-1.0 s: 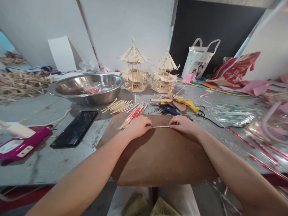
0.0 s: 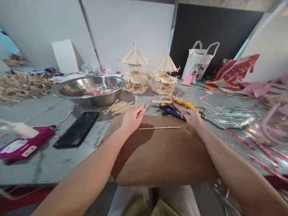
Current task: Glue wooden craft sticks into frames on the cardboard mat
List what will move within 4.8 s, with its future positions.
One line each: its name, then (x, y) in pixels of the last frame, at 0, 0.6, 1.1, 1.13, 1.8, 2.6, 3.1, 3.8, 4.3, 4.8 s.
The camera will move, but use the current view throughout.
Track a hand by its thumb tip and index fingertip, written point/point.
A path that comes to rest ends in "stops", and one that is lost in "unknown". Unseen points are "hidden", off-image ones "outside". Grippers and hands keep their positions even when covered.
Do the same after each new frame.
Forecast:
short wooden stick: hidden hidden hidden hidden hidden hidden (113, 107) (153, 110) (159, 118) (159, 117)
short wooden stick: hidden hidden hidden hidden hidden hidden hidden (155, 115) (163, 123) (164, 122)
left hand: (144, 111)/(142, 117) (118, 111)/(120, 109) (119, 114)/(119, 114) (118, 113)/(119, 114) (116, 113)/(116, 114) (122, 113)/(121, 114) (118, 112)/(119, 113) (149, 116)/(148, 117) (157, 124)/(156, 126) (157, 124)/(155, 125)
right hand: (180, 110)/(181, 119) (178, 112)/(180, 120) (176, 114)/(178, 121) (176, 114)/(178, 121) (176, 115)/(178, 121) (175, 115)/(177, 122) (175, 116)/(177, 122) (174, 117)/(172, 111) (171, 123)/(166, 121) (168, 124)/(165, 124)

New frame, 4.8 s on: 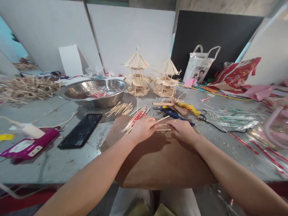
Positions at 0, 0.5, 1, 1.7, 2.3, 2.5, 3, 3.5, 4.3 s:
short wooden stick: (161, 119) (153, 123) (152, 123) (151, 124) (151, 124) (152, 123) (151, 122) (151, 124) (155, 118)
short wooden stick: (165, 124) (169, 126) (168, 126) (168, 127) (168, 126) (168, 126) (168, 125) (168, 125) (169, 119)
left hand: (159, 126)/(157, 127) (151, 129)/(150, 129) (149, 130)/(148, 131) (150, 131)/(148, 131) (149, 130)/(148, 131) (149, 130)/(148, 131) (148, 128)/(147, 130) (149, 131)/(148, 132) (149, 124)/(152, 124)
right hand: (169, 126)/(167, 127) (174, 130)/(172, 128) (174, 129)/(172, 130) (173, 129)/(172, 130) (172, 129)/(171, 129) (173, 129)/(171, 130) (173, 128)/(172, 128) (173, 128)/(171, 129) (172, 123)/(172, 124)

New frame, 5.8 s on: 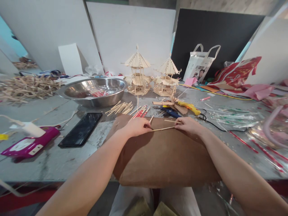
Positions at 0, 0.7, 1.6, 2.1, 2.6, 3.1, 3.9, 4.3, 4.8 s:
left hand: (151, 131)/(150, 129) (152, 131)/(150, 130) (155, 131)/(152, 130) (154, 130)/(153, 131) (154, 132)/(153, 132) (155, 133)/(154, 132) (161, 131)/(159, 130) stops
right hand: (176, 127)/(176, 127) (175, 126)/(176, 127) (174, 124)/(172, 125) (173, 127)/(171, 129) (172, 129)/(171, 131) (171, 129)/(170, 130) (171, 128)/(170, 129) stops

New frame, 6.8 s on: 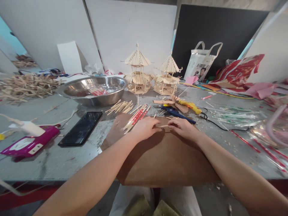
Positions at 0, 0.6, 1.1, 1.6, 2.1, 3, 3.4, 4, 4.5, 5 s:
long wooden stick: (163, 126) (163, 125) (163, 126) (163, 126) (163, 126) (163, 129) (162, 132) (160, 130) stops
short wooden stick: (154, 118) (154, 118) (153, 119) (153, 119) (153, 119) (153, 119) (153, 120) (153, 121) (150, 121) (150, 113)
left hand: (161, 130)/(160, 124) (159, 127)/(158, 127) (156, 128)/(154, 129) (155, 128)/(154, 130) (155, 127)/(154, 130) (156, 128)/(154, 129) (153, 125)/(149, 126) (149, 125)/(149, 126) (143, 128)/(149, 126) (148, 118)/(146, 121)
right hand: (170, 127)/(168, 127) (169, 127)/(167, 128) (172, 126)/(171, 127) (172, 126)/(171, 127) (172, 126)/(170, 127) (172, 126)/(171, 127) (176, 121)/(175, 122) (172, 128)/(170, 129) (176, 121)/(174, 121) (178, 119)/(175, 120)

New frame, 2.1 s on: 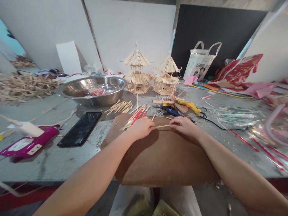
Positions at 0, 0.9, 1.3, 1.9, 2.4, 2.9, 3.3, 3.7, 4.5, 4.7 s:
long wooden stick: (162, 126) (162, 128) (162, 132) (160, 130) (160, 130) (160, 130) (160, 131) (161, 125) (163, 122) (163, 122)
short wooden stick: (153, 119) (152, 119) (152, 120) (152, 121) (150, 121) (150, 113) (146, 113) (149, 118) (153, 131) (153, 132)
left hand: (155, 127)/(154, 130) (156, 128)/(154, 129) (153, 125)/(149, 126) (149, 125)/(148, 126) (142, 128)/(148, 126) (148, 118)/(145, 121) (147, 117)/(148, 108) (149, 117)/(151, 116) (150, 131)/(156, 131) (149, 131)/(155, 131)
right hand: (171, 126)/(170, 127) (171, 125)/(170, 126) (175, 121)/(174, 122) (171, 128)/(170, 129) (176, 120)/(173, 120) (178, 119)/(175, 120) (172, 126)/(170, 124) (172, 125)/(172, 126) stops

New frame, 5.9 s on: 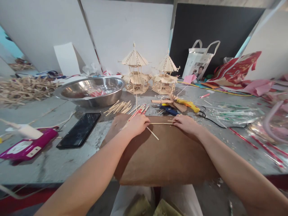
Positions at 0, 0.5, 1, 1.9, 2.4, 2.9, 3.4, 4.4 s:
long wooden stick: (161, 124) (161, 124) (161, 123) (162, 125) (164, 126) (166, 130) (164, 132) (159, 131)
short wooden stick: (152, 133) (152, 133) (153, 133) (150, 143) (150, 127) (151, 124) (151, 125) (154, 126)
short wooden stick: (174, 121) (173, 121) (173, 120) (176, 122) (176, 121) (173, 124) (171, 126) (169, 127)
left hand: (149, 123)/(149, 125) (148, 124)/(150, 125) (152, 127)/(152, 125) (144, 140)/(150, 143) (149, 127)/(150, 128) (149, 125)/(151, 125) (150, 126)/(152, 126) (151, 125)/(153, 127)
right hand: (175, 123)/(173, 124) (173, 123)/(171, 123) (172, 122)/(170, 121) (177, 125)/(173, 124) (178, 125)/(174, 125) (175, 128)/(170, 128) (172, 129)/(167, 129) (169, 127)/(165, 127)

